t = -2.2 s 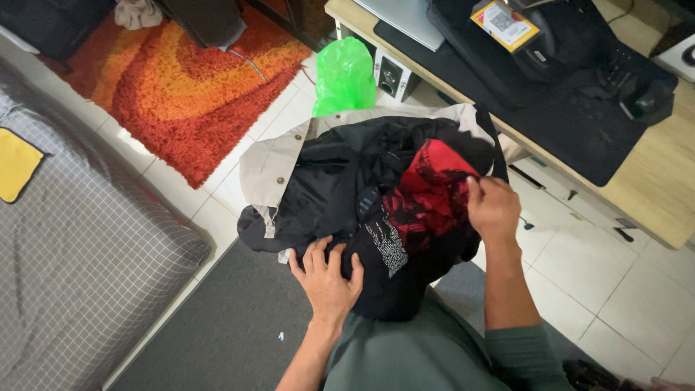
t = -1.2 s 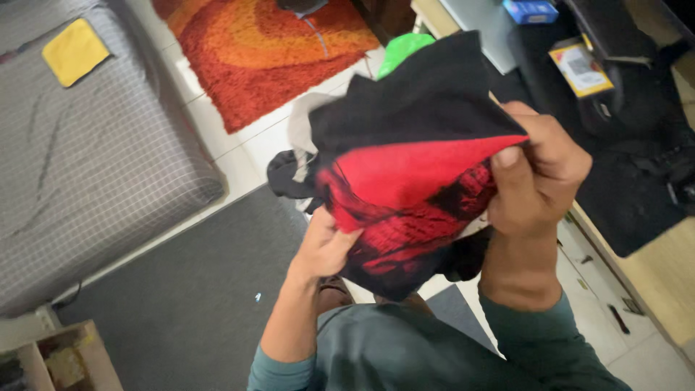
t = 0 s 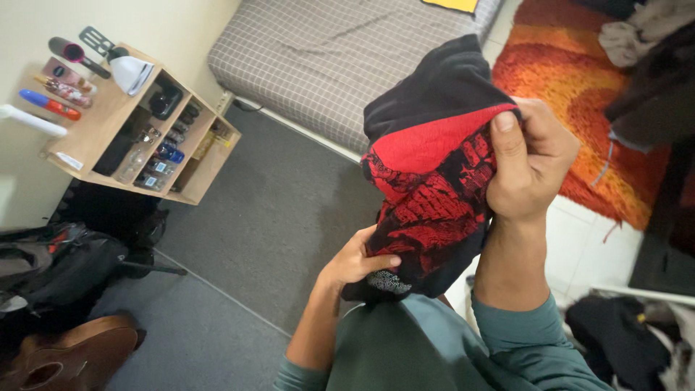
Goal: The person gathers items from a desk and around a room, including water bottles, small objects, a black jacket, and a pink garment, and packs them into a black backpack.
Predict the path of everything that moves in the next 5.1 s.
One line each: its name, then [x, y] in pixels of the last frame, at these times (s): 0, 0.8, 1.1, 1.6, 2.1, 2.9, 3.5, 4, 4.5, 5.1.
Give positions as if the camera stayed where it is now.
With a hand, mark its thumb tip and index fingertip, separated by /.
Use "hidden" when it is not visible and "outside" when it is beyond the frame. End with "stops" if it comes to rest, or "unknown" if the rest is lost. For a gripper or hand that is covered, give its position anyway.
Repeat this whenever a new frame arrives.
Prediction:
black T-shirt with red print: [429, 185] [378, 83] [323, 79] [298, 67] [287, 44] [287, 44] [287, 44] hidden hidden hidden
left hand: [398, 262]/[407, 227] [330, 84]/[330, 77] [262, 58]/[261, 62] [218, 21]/[217, 27] outside outside [414, 119]/[432, 106] [518, 266]/[544, 265] [694, 360]/outside outside
right hand: [504, 115]/[490, 116] outside outside outside outside outside [455, 208]/[467, 212] outside outside outside

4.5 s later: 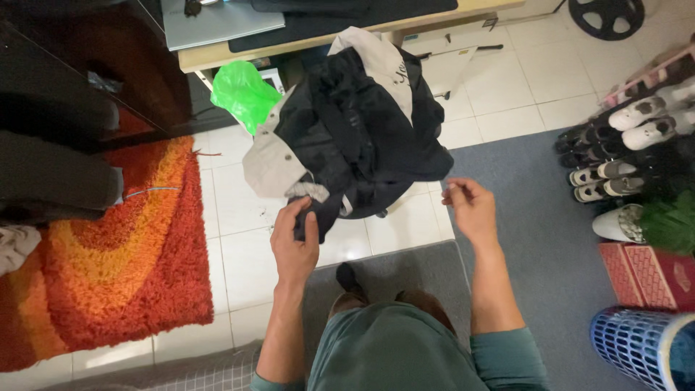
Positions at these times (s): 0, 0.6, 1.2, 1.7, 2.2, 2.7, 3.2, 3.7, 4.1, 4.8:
beige jacket with black lining: [342, 119] [342, 119] [320, 118] [338, 46] [336, 82] [336, 84] [378, 36] [407, 64] [421, 100] [410, 213]
black shorts with stitched waistband: [396, 152] [396, 152] [396, 152] [396, 152] [396, 152] [387, 138] [327, 182] [305, 293] [295, 309] [414, 326]
left hand: [311, 216]/[306, 201] [356, 144]/[333, 126] [352, 143]/[343, 140] [354, 84]/[307, 59] [370, 124]/[340, 97] [366, 122]/[348, 103] [319, 203]/[302, 190] [297, 295]/[266, 283] [296, 311]/[259, 302] [437, 269]/[409, 261]
right hand: [453, 188]/[447, 184] [424, 71]/[422, 67] [370, 39]/[374, 32] outside [406, 38]/[402, 36] [404, 53]/[404, 54] outside outside [525, 14]/outside [575, 258]/[514, 266]

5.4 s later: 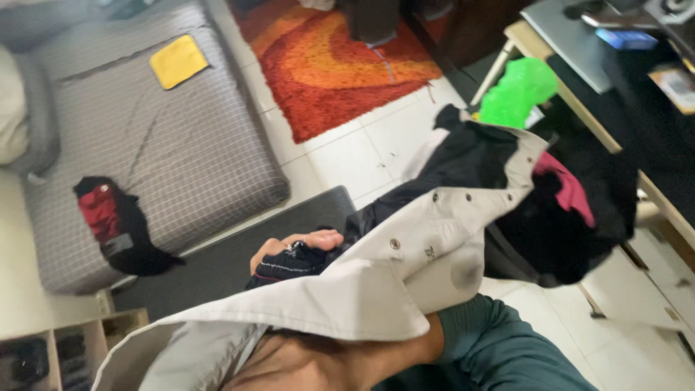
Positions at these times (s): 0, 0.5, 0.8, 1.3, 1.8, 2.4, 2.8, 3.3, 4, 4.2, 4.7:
beige jacket with black lining: [402, 250] [251, 310] [279, 230] [210, 215] [161, 182] [117, 218] [103, 221] [129, 209] [125, 184] stops
black shorts with stitched waistband: [291, 264] [160, 358] outside [42, 388] outside outside outside outside outside outside [35, 249]
left hand: [297, 271]/[298, 268] [52, 385]/[77, 367] outside outside outside outside outside outside outside outside outside
right hand: [321, 258]/[322, 252] outside/[61, 384] [29, 287]/[49, 239] outside outside outside outside outside outside outside outside

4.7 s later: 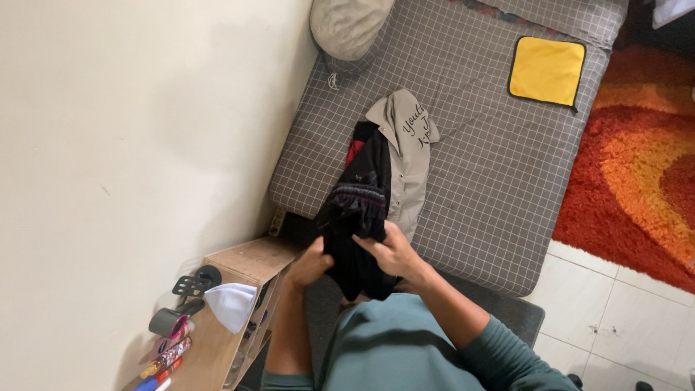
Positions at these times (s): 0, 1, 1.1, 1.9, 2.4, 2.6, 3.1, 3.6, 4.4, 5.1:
black shorts with stitched waistband: [356, 239] [372, 192] [370, 195] [370, 195] [370, 195] [370, 195] [370, 195] hidden hidden hidden
left hand: [338, 259]/[351, 232] [348, 240]/[335, 220] [347, 239]/[334, 218] [371, 235]/[361, 202] [454, 257]/[456, 218] [509, 287]/[516, 248] outside/[684, 378] outside outside outside
right hand: [357, 236]/[353, 236] [405, 168]/[421, 153] [414, 176]/[425, 162] [436, 218]/[448, 204] [512, 266]/[528, 255] [561, 307]/[579, 297] outside outside outside outside

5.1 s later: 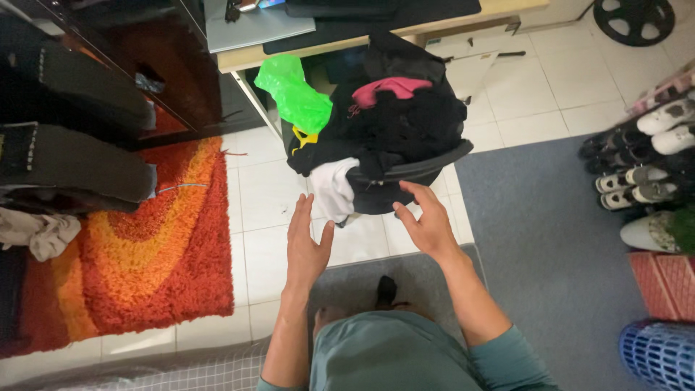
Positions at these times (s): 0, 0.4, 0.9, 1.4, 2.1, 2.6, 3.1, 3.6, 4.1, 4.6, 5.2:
pink and black garment: [396, 114] [396, 114] [396, 114] [396, 114] [391, 94] [381, 52] [374, 54] [327, 51] [273, 121] [266, 254] outside
left hand: [331, 224]/[311, 196] [336, 171]/[319, 144] [325, 125]/[312, 100] [339, 107]/[321, 87] [336, 102]/[316, 85] [346, 83]/[326, 49] [376, 118]/[363, 90] [278, 82]/[258, 65] [246, 175]/[219, 160] [286, 302]/[253, 303] outside
right hand: [397, 205]/[403, 183] [405, 150]/[408, 132] [418, 99]/[422, 90] [415, 101]/[431, 78] [411, 74]/[412, 69] [410, 41]/[407, 17] [380, 24]/outside [386, 23]/[383, 0] [309, 77]/[308, 55] [270, 202]/[250, 182] outside

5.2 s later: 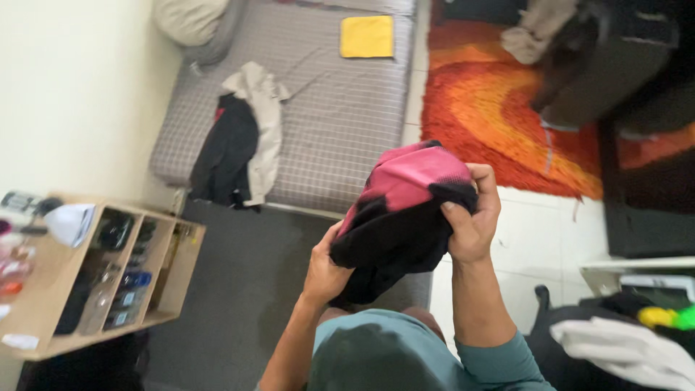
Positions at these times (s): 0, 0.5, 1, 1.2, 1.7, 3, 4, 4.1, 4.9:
pink and black garment: [402, 217] [242, 174] [173, 106] [158, 82] [139, 69] [164, 66] hidden hidden hidden
left hand: [361, 252]/[355, 219] [249, 235]/[234, 212] [191, 185]/[174, 169] [172, 162]/[155, 148] [144, 127]/[142, 120] [218, 85]/[224, 64] [447, 274]/[470, 257] [480, 288]/[503, 273] outside
right hand: [449, 201]/[461, 174] [262, 142]/[271, 120] [191, 57]/[192, 40] [175, 32]/[177, 22] [161, 20]/[169, 19] [294, 101]/[311, 102] outside/[499, 384] outside outside

